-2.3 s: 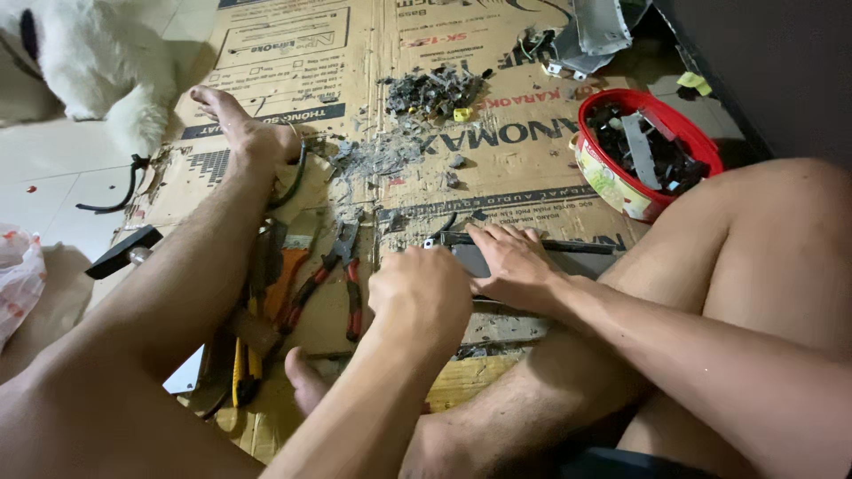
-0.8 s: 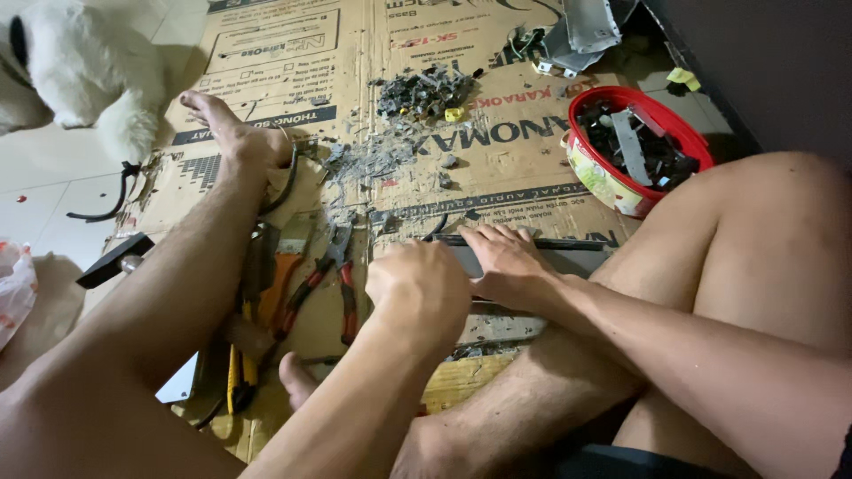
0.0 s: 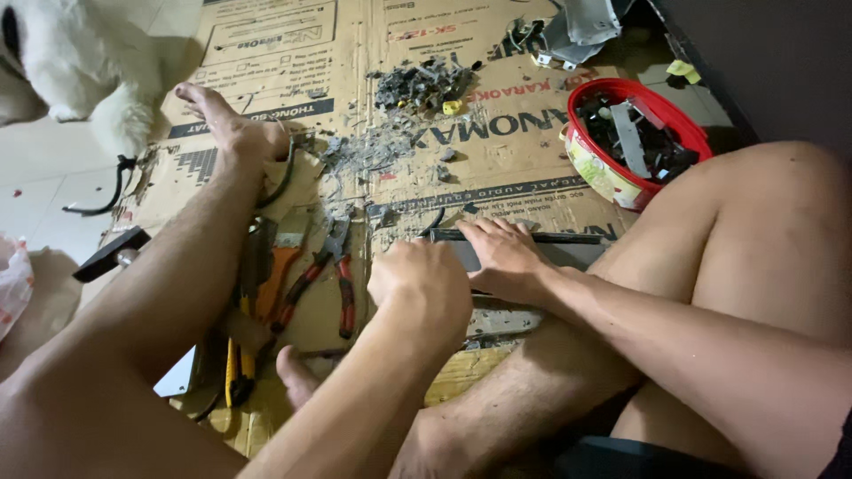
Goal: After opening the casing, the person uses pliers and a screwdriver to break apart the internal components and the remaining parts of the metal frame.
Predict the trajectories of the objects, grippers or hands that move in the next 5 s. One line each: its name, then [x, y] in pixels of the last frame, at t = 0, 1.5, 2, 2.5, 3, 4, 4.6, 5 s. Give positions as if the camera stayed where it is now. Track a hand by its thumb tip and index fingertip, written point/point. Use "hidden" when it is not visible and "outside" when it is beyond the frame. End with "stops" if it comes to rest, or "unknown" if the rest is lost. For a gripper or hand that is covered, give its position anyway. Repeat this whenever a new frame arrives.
yellow and red screwdriver: hidden hidden [370, 304] [383, 316] [422, 327] stops
left hand: [440, 294]/[426, 299] [413, 301]/[412, 311] [399, 296]/[400, 327] [405, 320]/[396, 323] [407, 308]/[408, 315] [433, 253]/[438, 245] [440, 257]/[443, 256] [438, 256]/[441, 247]
right hand: [456, 285]/[457, 223] [438, 273]/[458, 217] [433, 251]/[451, 240] [420, 252]/[439, 266] [424, 253]/[433, 256] [438, 248]/[437, 250] [439, 248]/[441, 248] [445, 245]/[446, 248]

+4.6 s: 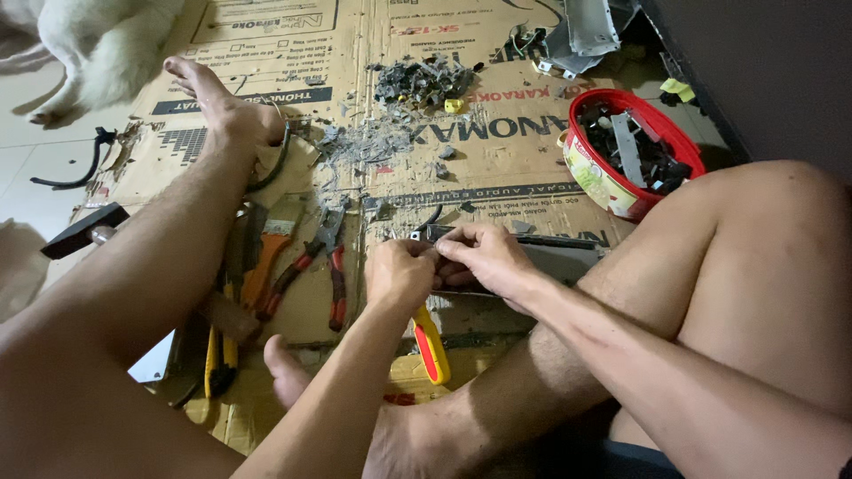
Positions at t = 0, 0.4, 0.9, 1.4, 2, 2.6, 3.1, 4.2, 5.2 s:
rectangular metal device casing: [506, 263] [505, 263] [507, 263] [506, 264] [506, 265] [506, 263] [512, 264] [483, 236] [492, 255]
yellow and red screwdriver: [423, 321] [423, 321] [423, 321] [423, 321] [423, 321] [423, 321] [423, 310] [326, 290] hidden
wooden-handled screwdriver: hidden hidden hidden hidden hidden hidden hidden [390, 335] [400, 281]
left hand: [436, 255]/[438, 254] [433, 255]/[437, 245] [435, 250]/[436, 245] [433, 249]/[431, 244] [437, 255]/[437, 242] [427, 254]/[427, 247] [427, 304]/[399, 318] [328, 307]/[330, 292] [398, 296]/[390, 306]
right hand: [436, 246]/[436, 246] [442, 243]/[442, 246] [442, 240]/[439, 245] [440, 240]/[437, 244] [447, 241]/[440, 241] [460, 236]/[457, 246] [595, 134]/[562, 154] [452, 271]/[453, 202] [440, 297]/[460, 230]

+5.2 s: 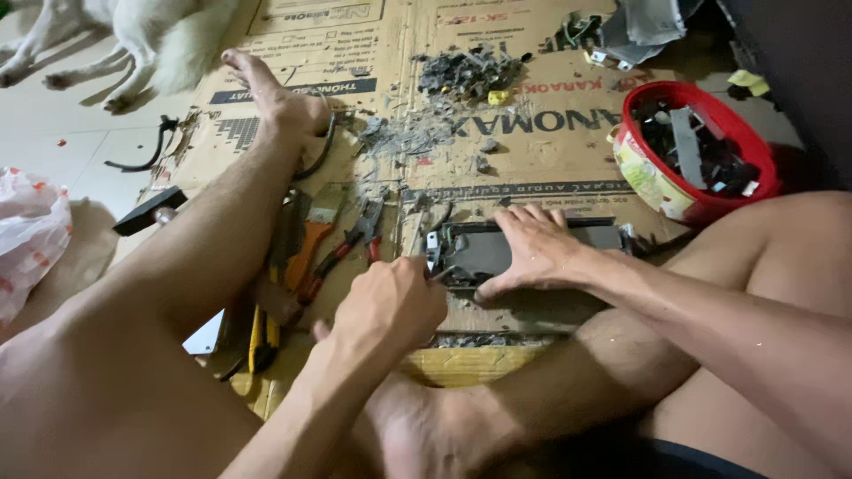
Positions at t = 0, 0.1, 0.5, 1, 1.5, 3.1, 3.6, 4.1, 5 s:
wooden-handled screwdriver: [435, 277] [439, 274] hidden hidden hidden [442, 277] [449, 283] [442, 263] [460, 263]
left hand: [433, 291]/[424, 300] [431, 287]/[425, 296] [436, 291]/[428, 300] [442, 271]/[438, 279] [452, 267]/[448, 273] [253, 83]/[259, 66] [265, 29]/[247, 76] [293, 134]/[260, 62] [288, 58]/[259, 63]
right hand: [474, 295]/[498, 228] [475, 295]/[499, 228] [473, 295]/[494, 223] [469, 302]/[493, 222] [481, 283]/[494, 228] [473, 290]/[487, 211] [456, 259]/[462, 247] [479, 249]/[486, 193] [485, 277]/[492, 220]

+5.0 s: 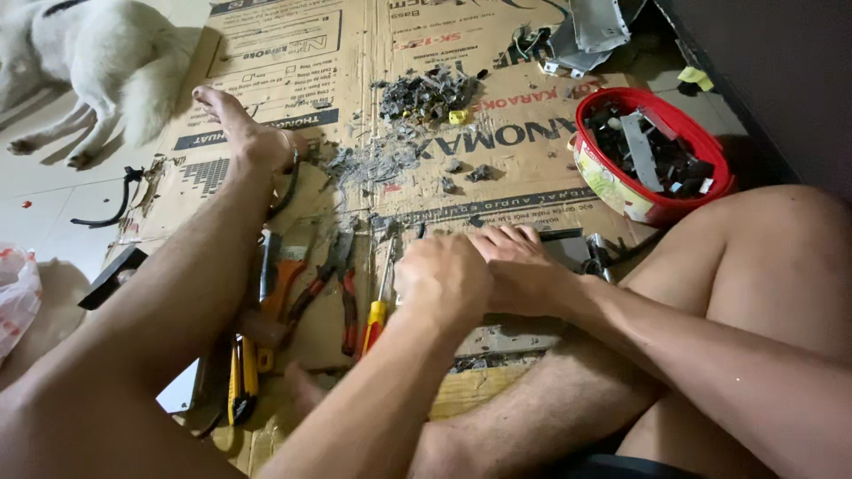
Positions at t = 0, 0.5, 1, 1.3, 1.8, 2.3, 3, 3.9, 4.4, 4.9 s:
wooden-handled screwdriver: [442, 284] [452, 283] [430, 267] [435, 268] [443, 269] [451, 271] hidden [436, 274] [437, 277] [430, 278]
left hand: [244, 103]/[218, 109] [272, 172]/[212, 108] [208, 83]/[216, 119] [205, 90]/[217, 124] [194, 81]/[214, 115] [228, 174]/[225, 101] [230, 82]/[218, 110] [180, 95]/[211, 109] [192, 90]/[211, 119] [178, 109]/[208, 119]
right hand: [460, 302]/[463, 242] [453, 305]/[462, 231] [478, 272]/[464, 230] [447, 301]/[466, 234] [469, 284]/[466, 235] [483, 298]/[471, 227] [453, 318]/[468, 237] [476, 298]/[464, 234] [446, 270]/[447, 244] [452, 247]/[456, 244]

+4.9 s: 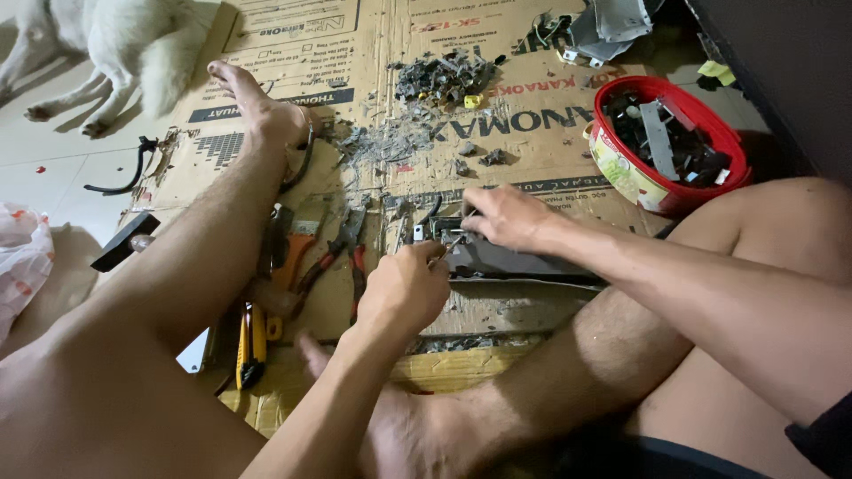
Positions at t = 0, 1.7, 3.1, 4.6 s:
wooden-handled screwdriver: [439, 257] [460, 249] [438, 279] hidden
small dark fragment: [469, 213] [498, 177] stops
left hand: [200, 69]/[226, 85] [213, 49]/[229, 82] [247, 42]/[217, 81] [208, 51]/[222, 81]
right hand: [466, 224]/[469, 221] [474, 282]/[491, 205] [460, 241]/[480, 244] [496, 269]/[482, 214]

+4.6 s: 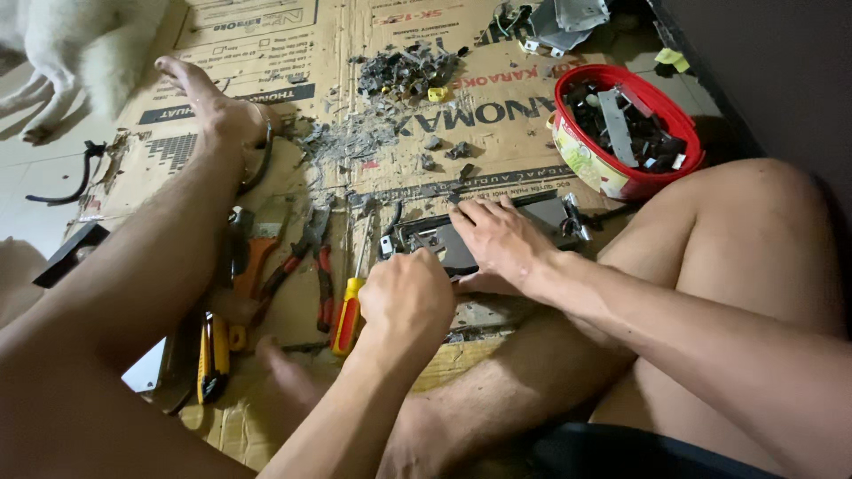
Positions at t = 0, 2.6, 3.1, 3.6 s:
wooden-handled screwdriver: hidden [400, 291] [403, 312] [405, 332]
left hand: [153, 49]/[173, 81] [223, 125]/[179, 82] [166, 46]/[175, 90] [144, 71]/[172, 89]
right hand: [470, 266]/[453, 211] [455, 299]/[441, 217] [463, 295]/[446, 217] [461, 277]/[462, 200]

